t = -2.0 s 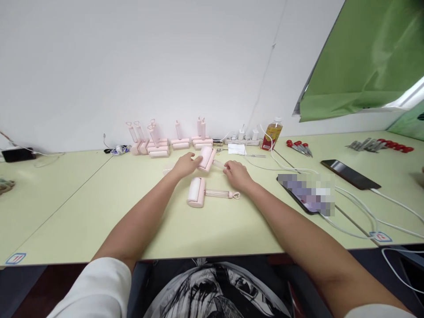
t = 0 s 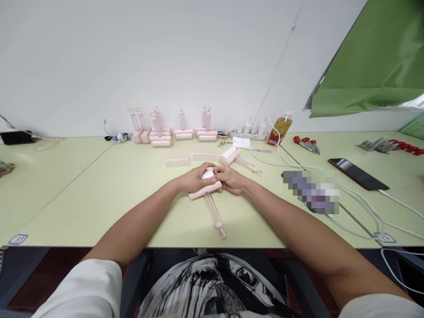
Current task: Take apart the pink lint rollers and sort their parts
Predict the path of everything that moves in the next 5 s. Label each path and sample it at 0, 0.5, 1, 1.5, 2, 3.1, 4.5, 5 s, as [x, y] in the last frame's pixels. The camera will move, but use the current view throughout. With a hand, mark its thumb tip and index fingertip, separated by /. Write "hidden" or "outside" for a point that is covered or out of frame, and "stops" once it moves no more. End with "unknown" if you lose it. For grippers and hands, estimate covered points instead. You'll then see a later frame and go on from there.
white sticky paper roll: [207, 176] [200, 173] [204, 167] [207, 170] [206, 168] [195, 176] [154, 158] [161, 150]
clear handle with pink loop: [216, 216] [233, 200] stops
round pink end cap: hidden hidden hidden hidden [220, 169] [188, 162] hidden [187, 170]
left hand: [218, 182]/[218, 169] [200, 156]/[194, 159] [199, 155]/[193, 159] [203, 159]/[190, 162] [202, 162]/[189, 162] [173, 175]/[174, 167] [160, 154]/[152, 146] [167, 150]/[158, 140]
right hand: [211, 179]/[216, 174] [218, 172]/[215, 171] [214, 175]/[208, 164] [217, 175]/[211, 165] [221, 174]/[211, 164] [190, 165]/[186, 160] [185, 168]/[181, 156] [192, 157]/[190, 146]

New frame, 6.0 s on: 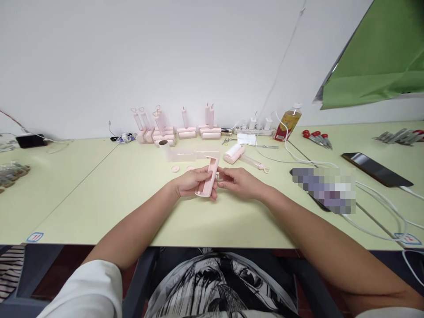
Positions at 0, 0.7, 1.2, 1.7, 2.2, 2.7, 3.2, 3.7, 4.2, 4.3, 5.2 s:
pink lint roller head frame: [210, 178] [184, 160] stops
clear handle with pink loop: [225, 179] [221, 177] [218, 179] [216, 176] [216, 180] [190, 166] [196, 174] [214, 181] [212, 175] [208, 172] [164, 156]
left hand: [216, 172]/[221, 172] [183, 157]/[182, 158] [183, 160]/[183, 160] [210, 175]/[208, 174] [221, 184]/[214, 184] [193, 170]/[194, 164] [199, 175]/[197, 168] [213, 189]/[212, 182] [213, 184]/[208, 182] [211, 182]/[207, 181] [167, 159]/[163, 162]
right hand: [218, 184]/[223, 184] [218, 183]/[223, 183] [218, 186]/[220, 183] [218, 180]/[220, 178] [216, 176]/[227, 186] [219, 176]/[227, 183] [216, 179]/[229, 183] [214, 185]/[219, 188] [213, 184]/[214, 183] [215, 183]/[215, 183] [218, 182]/[219, 183]

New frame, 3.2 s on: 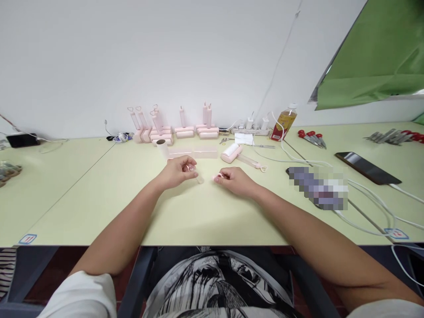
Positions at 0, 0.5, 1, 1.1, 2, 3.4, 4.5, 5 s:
clear handle with pink loop: [195, 173] [212, 180] [210, 174] [207, 172] [162, 155] stops
pink lint roller head frame: [235, 155] [235, 155] [235, 155] [235, 155] [235, 155] [230, 159] [224, 182] [234, 180]
white sticky paper roll: [231, 151] [231, 151] [231, 151] [231, 151] [231, 151] [224, 156] [222, 169] [216, 161]
clear handle with pink loop: [252, 163] [252, 163] [252, 163] [252, 163] [252, 163] [243, 162] [236, 206] [258, 197]
left hand: [198, 175]/[195, 167] [211, 189]/[210, 181] [211, 183]/[206, 182] [209, 182]/[205, 180] [165, 159]/[161, 161] [209, 150]/[207, 144] [227, 176]/[228, 171] [221, 163]/[219, 157]
right hand: [214, 179]/[227, 183] [213, 184]/[217, 187] [211, 184]/[212, 183] [213, 183]/[213, 182] [216, 182]/[217, 183] [242, 168]/[242, 165] [227, 173]/[232, 165] [235, 169]/[240, 163]

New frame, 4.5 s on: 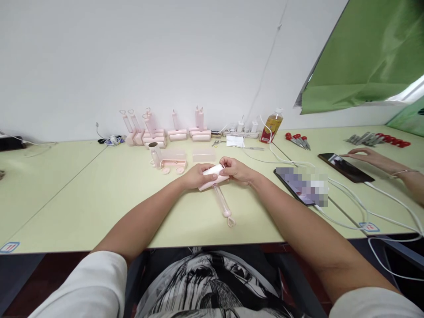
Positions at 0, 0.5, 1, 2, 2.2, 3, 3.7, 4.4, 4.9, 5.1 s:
pink lint roller head frame: [214, 183] [224, 181] [223, 186] [223, 186] [223, 186] [223, 186] [223, 186] [220, 174] [213, 161] [203, 141]
white sticky paper roll: [213, 170] [208, 163] [212, 163] [212, 167] [212, 167] [229, 151] [226, 150] stops
clear handle with pink loop: [224, 205] [245, 196] [244, 201] [244, 201] [244, 201] [244, 201] [244, 201] [233, 176] [235, 165] [241, 159]
round pink end cap: hidden hidden hidden hidden [197, 179] [206, 176] [213, 173] [208, 173] [203, 172] [201, 172]
round pink end cap: hidden hidden hidden [224, 170] [224, 170] [211, 171] stops
left hand: [218, 177]/[220, 172] [213, 165]/[211, 159] [208, 163]/[197, 158] [208, 164]/[196, 162] [207, 163]/[198, 162] [200, 184]/[198, 181] [213, 173]/[216, 174] [226, 173]/[229, 170] [217, 156]/[213, 158] [205, 144]/[204, 147]
right hand: [219, 174]/[223, 166] [227, 170]/[231, 164] [224, 170]/[217, 158] [223, 172]/[217, 164] [223, 172]/[216, 163] [230, 146]/[232, 140] [229, 158]/[234, 160] [229, 184]/[232, 180] [235, 170]/[240, 168] [241, 165]/[244, 162]

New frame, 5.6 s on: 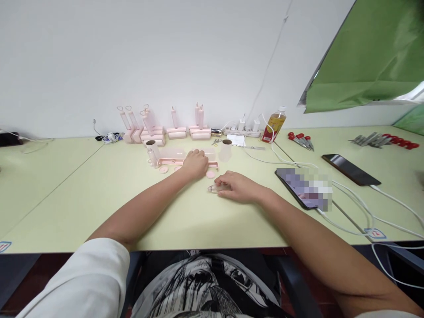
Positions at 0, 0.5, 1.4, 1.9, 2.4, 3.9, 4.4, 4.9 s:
clear handle with pink loop: [220, 188] [222, 184] [222, 179] [221, 178] [222, 179] [227, 166] [227, 166] [229, 153]
left hand: [207, 164]/[205, 166] [209, 158]/[204, 156] [200, 172]/[200, 171] [222, 182]/[218, 179] [219, 183]/[216, 181] [219, 174]/[209, 174] [221, 177]/[217, 178] [215, 180]/[214, 181]
right hand: [220, 194]/[218, 189] [222, 188]/[221, 185] [222, 185]/[221, 182] [221, 182]/[218, 177] [218, 179]/[228, 186] [238, 154]/[239, 156] [222, 166]/[226, 163] [224, 151]/[228, 154]

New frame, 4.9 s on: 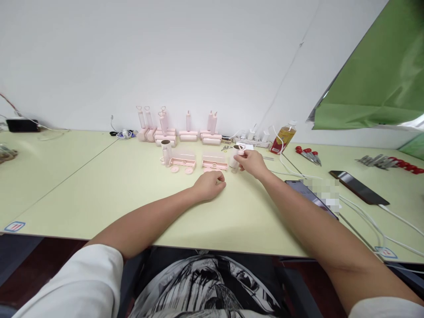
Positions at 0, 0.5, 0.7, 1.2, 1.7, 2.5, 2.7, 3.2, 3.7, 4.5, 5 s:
left hand: [224, 184]/[223, 185] [182, 171]/[175, 176] [166, 167]/[157, 165] [172, 166]/[162, 163] [171, 169]/[162, 159] [174, 174]/[164, 165] [186, 173]/[180, 166] [197, 174]/[192, 177] [193, 170]/[185, 176] [213, 129]/[221, 115] [209, 136]/[208, 133]
right hand: [234, 157]/[238, 160] [233, 168]/[237, 171] [233, 169]/[235, 171] [229, 166]/[232, 168] [231, 166]/[233, 166] [237, 166]/[238, 170] [233, 170]/[233, 174] [215, 186]/[211, 181] [206, 176]/[208, 176] [209, 179]/[208, 177] [211, 177]/[207, 175]

